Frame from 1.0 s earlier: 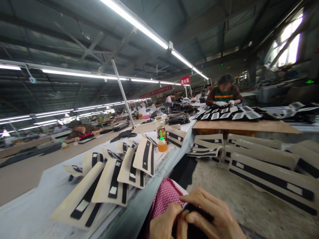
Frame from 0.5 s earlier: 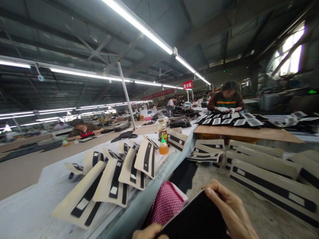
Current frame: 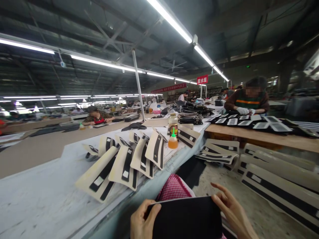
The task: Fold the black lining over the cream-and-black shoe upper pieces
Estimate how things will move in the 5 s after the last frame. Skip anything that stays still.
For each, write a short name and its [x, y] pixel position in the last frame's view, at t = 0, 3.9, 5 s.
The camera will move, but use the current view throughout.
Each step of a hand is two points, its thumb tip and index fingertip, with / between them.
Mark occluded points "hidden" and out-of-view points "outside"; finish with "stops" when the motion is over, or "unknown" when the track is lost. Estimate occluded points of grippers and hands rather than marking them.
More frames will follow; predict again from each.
cream shoe upper with black stripes: [99, 176] [188, 221] [182, 213]
black lining sheet: [191, 171] [231, 182] [186, 238]
left hand: [159, 201]/[159, 210] [157, 203]/[162, 205] [166, 214]/[169, 223]
right hand: [210, 192]/[209, 188] [245, 183]/[245, 178] [202, 225]/[201, 229]

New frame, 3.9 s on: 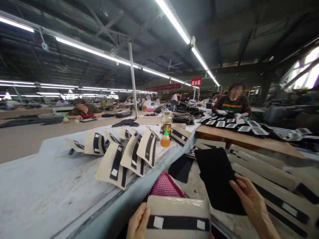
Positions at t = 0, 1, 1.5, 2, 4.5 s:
cream shoe upper with black stripes: [178, 218] [172, 210] [178, 210] [175, 209] [171, 212]
black lining sheet: [219, 179] [177, 237] [183, 237] [181, 236] [174, 235]
left hand: [148, 201]/[152, 203] [156, 212]/[158, 220] [158, 216]/[160, 221] unknown
right hand: [231, 180]/[231, 176] [191, 220]/[190, 224] [192, 212]/[196, 222] [190, 212]/[194, 222] [188, 217]/[191, 224]

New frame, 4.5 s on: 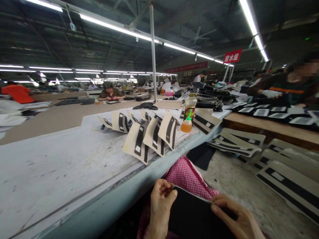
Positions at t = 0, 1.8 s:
black lining sheet: [194, 216] [207, 214]
left hand: [176, 189]/[169, 187] [183, 196]/[181, 195]
right hand: [211, 204]/[213, 211] [210, 189]/[211, 194]

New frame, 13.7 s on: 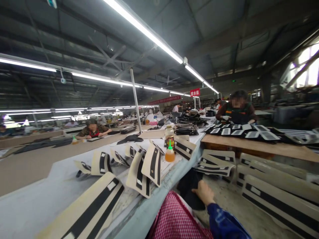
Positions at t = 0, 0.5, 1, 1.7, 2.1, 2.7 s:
cream shoe upper with black stripes: hidden hidden outside [178, 230] stops
black lining sheet: [191, 189] [223, 190] outside outside outside outside
right hand: [194, 187]/[198, 186] [232, 191]/[233, 191] [226, 233]/outside [195, 238]/outside [196, 233]/outside [198, 234]/outside

